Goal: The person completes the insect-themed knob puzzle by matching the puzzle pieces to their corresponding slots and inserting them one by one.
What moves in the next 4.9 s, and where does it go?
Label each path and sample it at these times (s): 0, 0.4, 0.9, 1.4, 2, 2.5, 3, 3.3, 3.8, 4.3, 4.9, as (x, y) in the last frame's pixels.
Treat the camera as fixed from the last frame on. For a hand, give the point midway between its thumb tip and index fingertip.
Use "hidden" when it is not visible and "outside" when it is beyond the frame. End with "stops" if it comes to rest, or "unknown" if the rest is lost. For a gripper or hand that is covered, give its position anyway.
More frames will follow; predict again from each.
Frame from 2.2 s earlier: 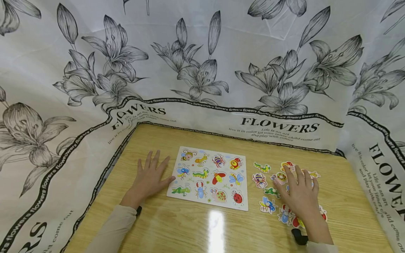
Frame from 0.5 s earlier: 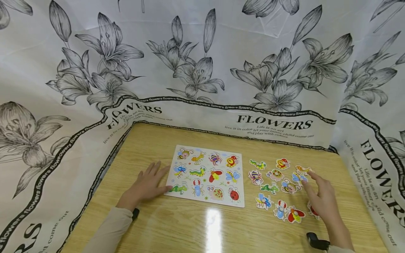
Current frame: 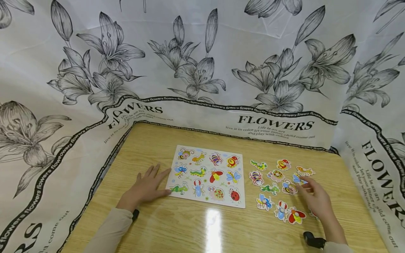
striped bee puzzle piece with blue wings: (290, 188) (289, 187) (288, 186) (288, 186) (281, 183) (267, 175) (250, 168) (237, 163) (214, 158) (193, 154) (184, 153)
right hand: (303, 180) (298, 184) (295, 186) (294, 186) (287, 181) (273, 173) (256, 167) (245, 163) (222, 157) (201, 152) (191, 151)

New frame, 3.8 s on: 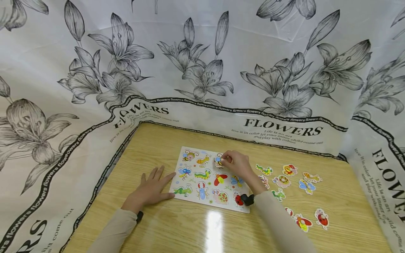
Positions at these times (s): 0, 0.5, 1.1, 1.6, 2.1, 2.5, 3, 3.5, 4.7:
striped bee puzzle piece with blue wings: (220, 161) (199, 156) (189, 155) stops
right hand: (227, 160) (206, 154) (196, 153) (194, 155) (194, 155) (196, 152) (210, 153) (227, 162) (288, 169)

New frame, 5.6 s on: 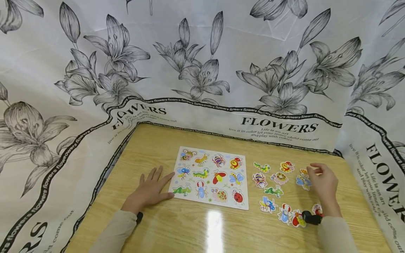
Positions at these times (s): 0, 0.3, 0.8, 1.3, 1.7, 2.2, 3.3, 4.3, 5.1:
orange ant puzzle piece: (306, 173) (306, 173) (305, 173) (306, 173) (305, 173) (302, 170) (254, 156) (209, 155) (200, 160)
right hand: (315, 165) (318, 165) (316, 170) (314, 171) (314, 171) (307, 168) (259, 154) (215, 152) (207, 158)

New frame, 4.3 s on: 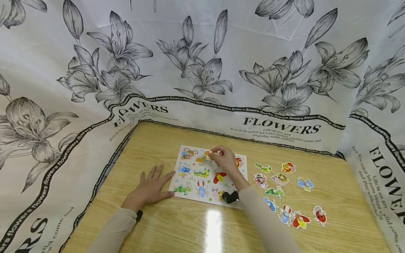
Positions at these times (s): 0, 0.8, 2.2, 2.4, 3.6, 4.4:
orange ant puzzle piece: (210, 155) (201, 159) stops
right hand: (216, 152) (208, 157) (207, 158) (207, 156) (236, 155) (268, 167)

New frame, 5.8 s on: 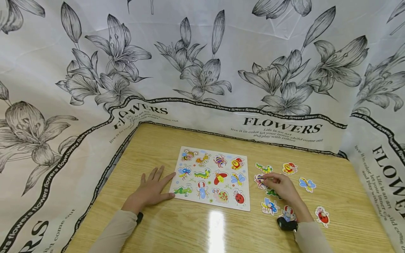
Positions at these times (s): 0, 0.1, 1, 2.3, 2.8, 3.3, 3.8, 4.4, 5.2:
purple striped spider puzzle piece: (261, 181) (261, 181) (261, 181) (237, 162) (221, 160) stops
right hand: (268, 178) (268, 179) (267, 180) (244, 161) (230, 156) (226, 158) (226, 159) (225, 159) (230, 156)

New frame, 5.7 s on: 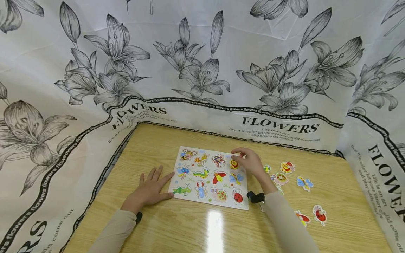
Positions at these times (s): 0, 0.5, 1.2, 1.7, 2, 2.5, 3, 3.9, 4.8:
red and yellow bug puzzle piece: (287, 167) (287, 167) (287, 167) (287, 167) (287, 167) (286, 167) (287, 167) (285, 166) (267, 164)
right hand: (238, 154) (253, 153) (280, 153) (294, 158) (296, 160) (294, 164) (294, 166) (293, 165) (274, 161)

